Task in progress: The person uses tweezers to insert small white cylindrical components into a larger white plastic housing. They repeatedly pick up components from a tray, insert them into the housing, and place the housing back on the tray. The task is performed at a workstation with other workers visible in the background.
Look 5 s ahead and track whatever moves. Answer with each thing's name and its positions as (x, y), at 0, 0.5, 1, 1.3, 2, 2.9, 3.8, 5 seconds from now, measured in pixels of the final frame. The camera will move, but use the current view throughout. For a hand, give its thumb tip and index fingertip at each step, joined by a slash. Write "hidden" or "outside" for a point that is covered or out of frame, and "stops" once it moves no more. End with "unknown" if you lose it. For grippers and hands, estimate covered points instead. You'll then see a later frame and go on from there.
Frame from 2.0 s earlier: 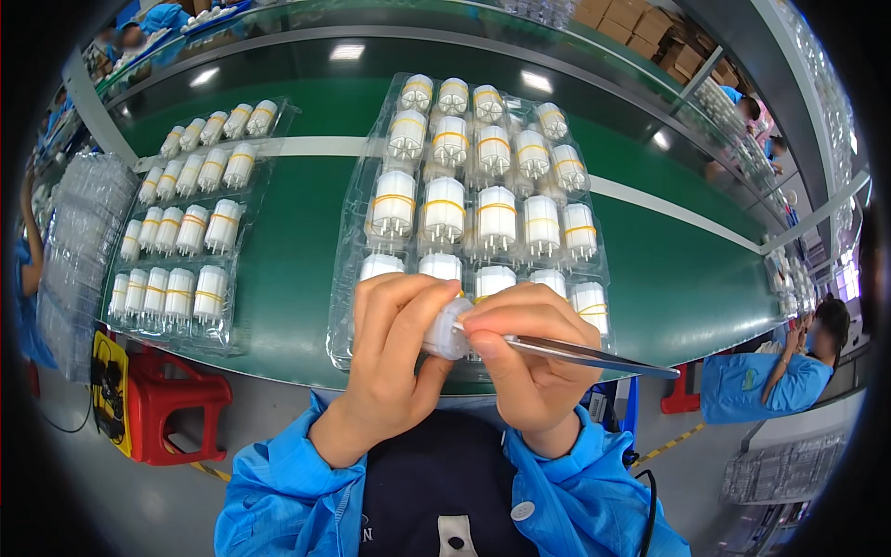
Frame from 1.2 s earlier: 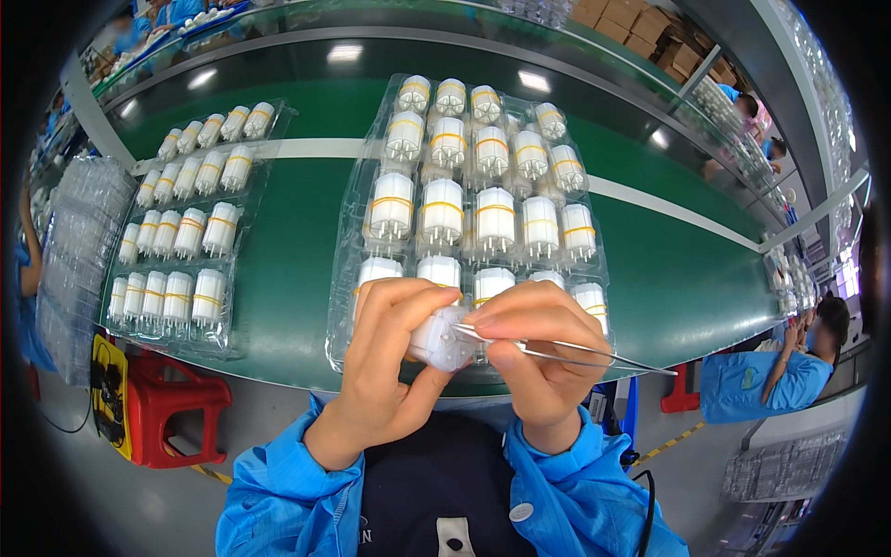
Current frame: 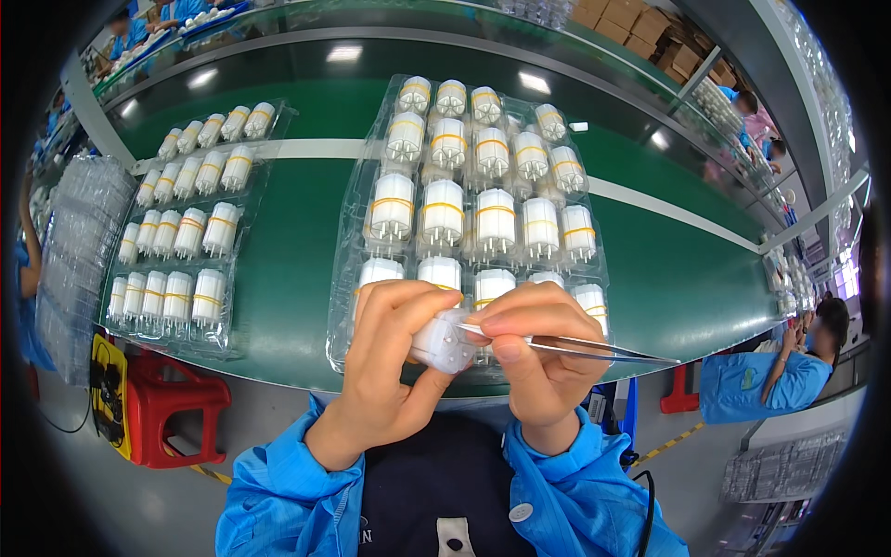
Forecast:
metal tweezers with white tips: (571, 345) (573, 354) (578, 334) (566, 351) (564, 339) (563, 326) (564, 324) (567, 332)
white cylindrical housing with yellow band: (445, 338) (444, 335) (428, 327) (436, 325) (441, 326) hidden (445, 324) (442, 332)
left hand: (454, 352)/(447, 294) (441, 348)/(454, 295) (446, 347)/(428, 281) (434, 346)/(443, 279) (433, 343)/(448, 282) unknown
right hand: (482, 339)/(485, 318) (477, 328)/(476, 314) (520, 339)/(516, 302) (486, 348)/(484, 319) (483, 336)/(483, 315) (495, 326)/(485, 310) (487, 327)/(484, 312) (482, 327)/(485, 307)

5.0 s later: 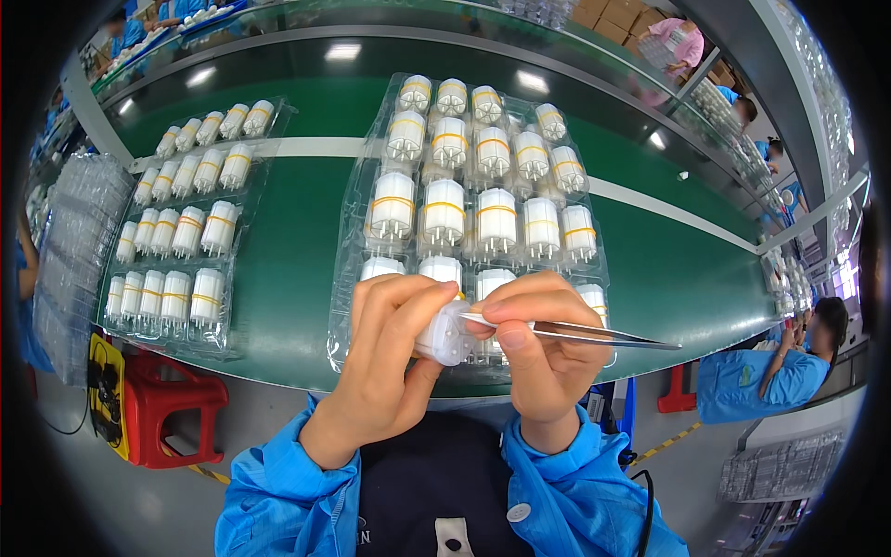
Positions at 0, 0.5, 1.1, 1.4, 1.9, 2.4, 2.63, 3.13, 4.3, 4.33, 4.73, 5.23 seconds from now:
metal tweezers with white tips: (571, 333) (573, 329) (620, 308) (655, 314) (677, 231) (671, 243) (666, 239) (694, 258) (570, 366) (569, 362) (565, 355) (564, 355)
white cylindrical housing with yellow band: (445, 333) (447, 337) (439, 336) (424, 334) (498, 95) (504, 117) (508, 116) (519, 113) stops
white cylindrical housing with yellow band: (550, 121) (550, 121) (550, 121) (550, 121) (550, 121) (550, 121) (562, 122) (515, 208) (438, 349) stops
left hand: (430, 349)/(454, 284) (434, 352)/(455, 292) (453, 362)/(444, 293) (441, 373)/(423, 292) (519, 114)/(502, 87) (536, 120)/(525, 104) (563, 135)/(570, 102) (521, 265)/(529, 159) (442, 358)/(445, 310) (442, 357)/(444, 309) (434, 354)/(435, 311) (432, 353)/(441, 308)
right hand: (485, 327)/(489, 308) (488, 331)/(489, 314) (593, 303)/(571, 279) (646, 311)/(627, 280) (650, 208)/(645, 203) (637, 221)/(636, 214) (636, 216)/(630, 210) (673, 236)/(663, 224) (484, 372)/(485, 347) (485, 366)/(487, 343) (479, 357)/(480, 335) (471, 354)/(471, 337)

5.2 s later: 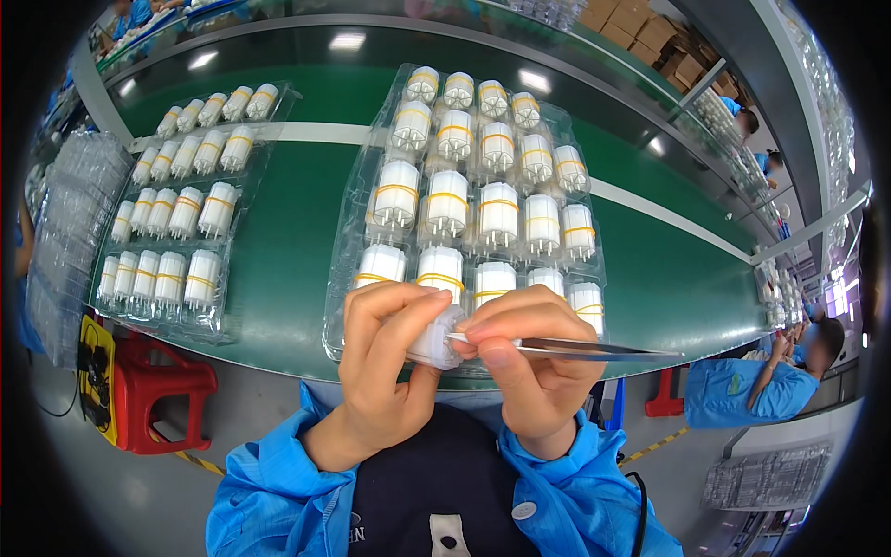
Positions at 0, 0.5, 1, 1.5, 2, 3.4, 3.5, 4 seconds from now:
white cylindrical housing with yellow band: (437, 338) (441, 342) (439, 342) (439, 344) (438, 342) (444, 321) stops
left hand: (430, 343)/(444, 298) (446, 355)/(454, 295) (448, 355)/(453, 297) (445, 354)/(451, 300) (439, 353)/(449, 300) (433, 343)/(454, 280) stops

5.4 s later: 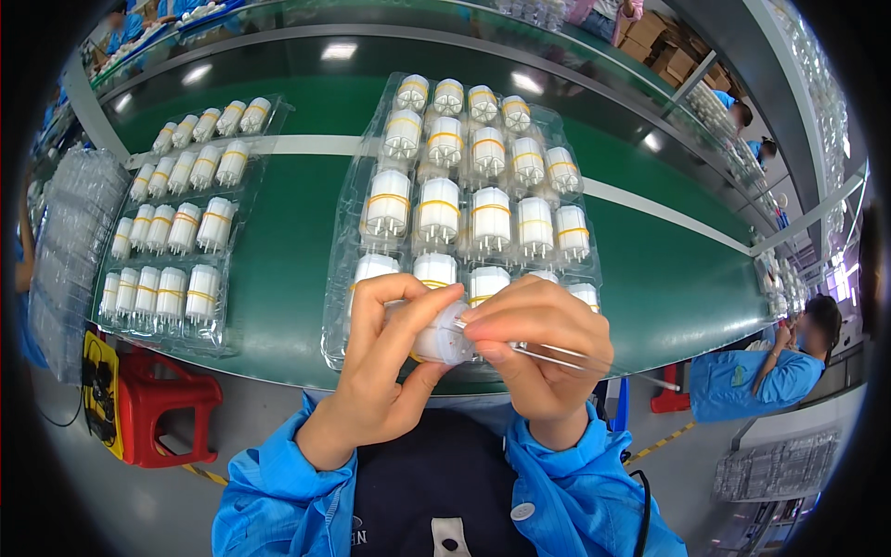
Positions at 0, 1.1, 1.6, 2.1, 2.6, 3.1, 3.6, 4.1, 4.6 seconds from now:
metal tweezers with white tips: (568, 358) (566, 338) (565, 334) (594, 354) (570, 339) (566, 339) (568, 358) (568, 336) (570, 329)
right hand: (474, 339)/(472, 328) (482, 347)/(481, 322) (477, 338)/(476, 320) (504, 371)/(512, 337) (496, 343)/(499, 319) (485, 338)/(490, 322) (471, 341)/(476, 325) (482, 336)/(486, 313) (482, 325)/(484, 308)

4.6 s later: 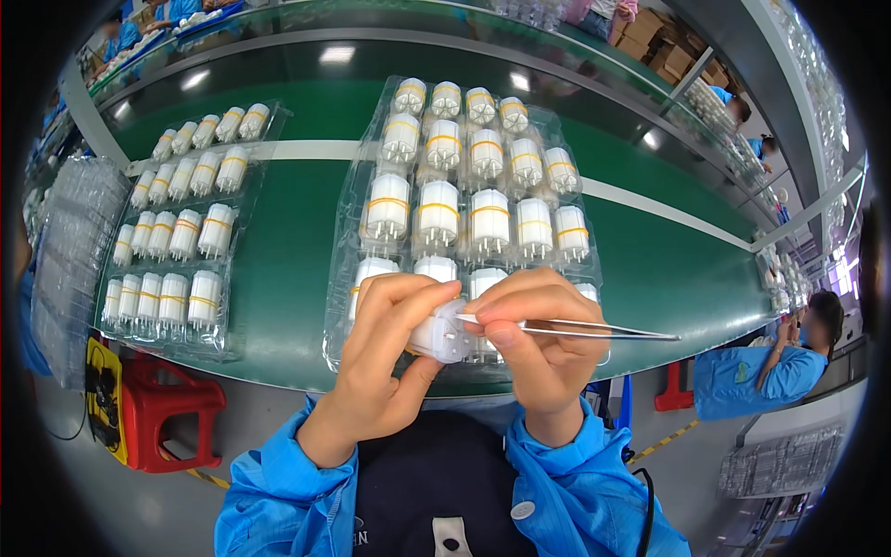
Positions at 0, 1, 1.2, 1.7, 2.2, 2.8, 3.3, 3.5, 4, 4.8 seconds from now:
metal tweezers with white tips: (568, 329) (555, 334) (552, 338) (549, 334) (552, 334) (553, 327) (563, 335) (563, 335) (562, 331) (557, 343)
left hand: (439, 355)/(452, 287) (436, 345)/(438, 284) (433, 342)/(437, 283) (431, 342)/(440, 283) (431, 343)/(443, 281) (427, 341)/(441, 280) (431, 345)/(447, 282) (440, 355)/(450, 288) (439, 359)/(447, 289) (446, 347)/(439, 287)

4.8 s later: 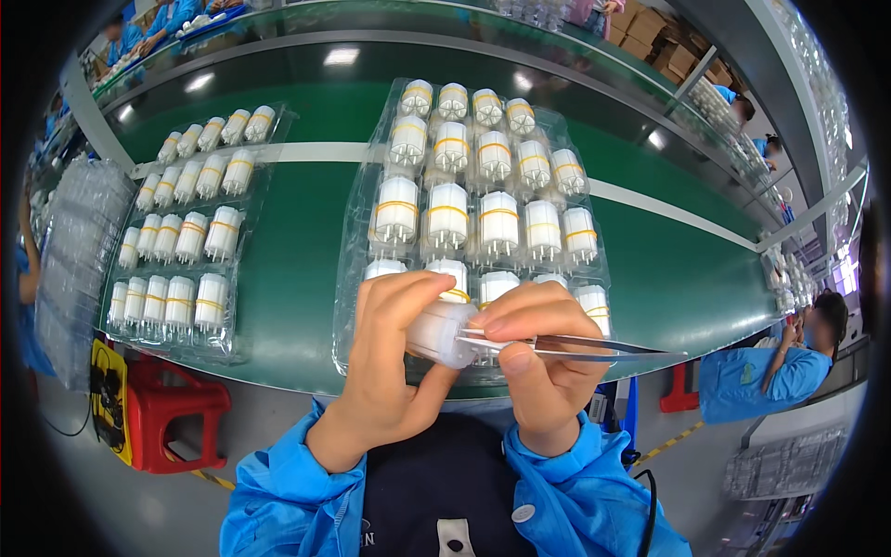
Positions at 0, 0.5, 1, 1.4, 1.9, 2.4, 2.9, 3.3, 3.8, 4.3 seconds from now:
metal tweezers with white tips: (568, 347) (570, 332) (568, 325) (555, 335) (576, 353) (574, 356) (573, 363) (571, 351) (565, 369) (740, 272)
left hand: (455, 350)/(450, 290) (448, 348)/(457, 287) (445, 346)/(455, 282) (436, 344)/(448, 279) (453, 386)/(451, 294) (453, 390)/(464, 301) (454, 389)/(464, 300) (454, 389)/(464, 304) (448, 374)/(464, 299) (466, 401)/(455, 293)
right hand: (491, 348)/(493, 324) (495, 336)/(494, 319) (492, 332)/(491, 317) (490, 335)/(486, 320) (503, 373)/(502, 326) (490, 374)/(501, 331) (476, 362)/(484, 332) (483, 352)/(492, 330) (487, 334)/(490, 321) (734, 260)/(716, 238)

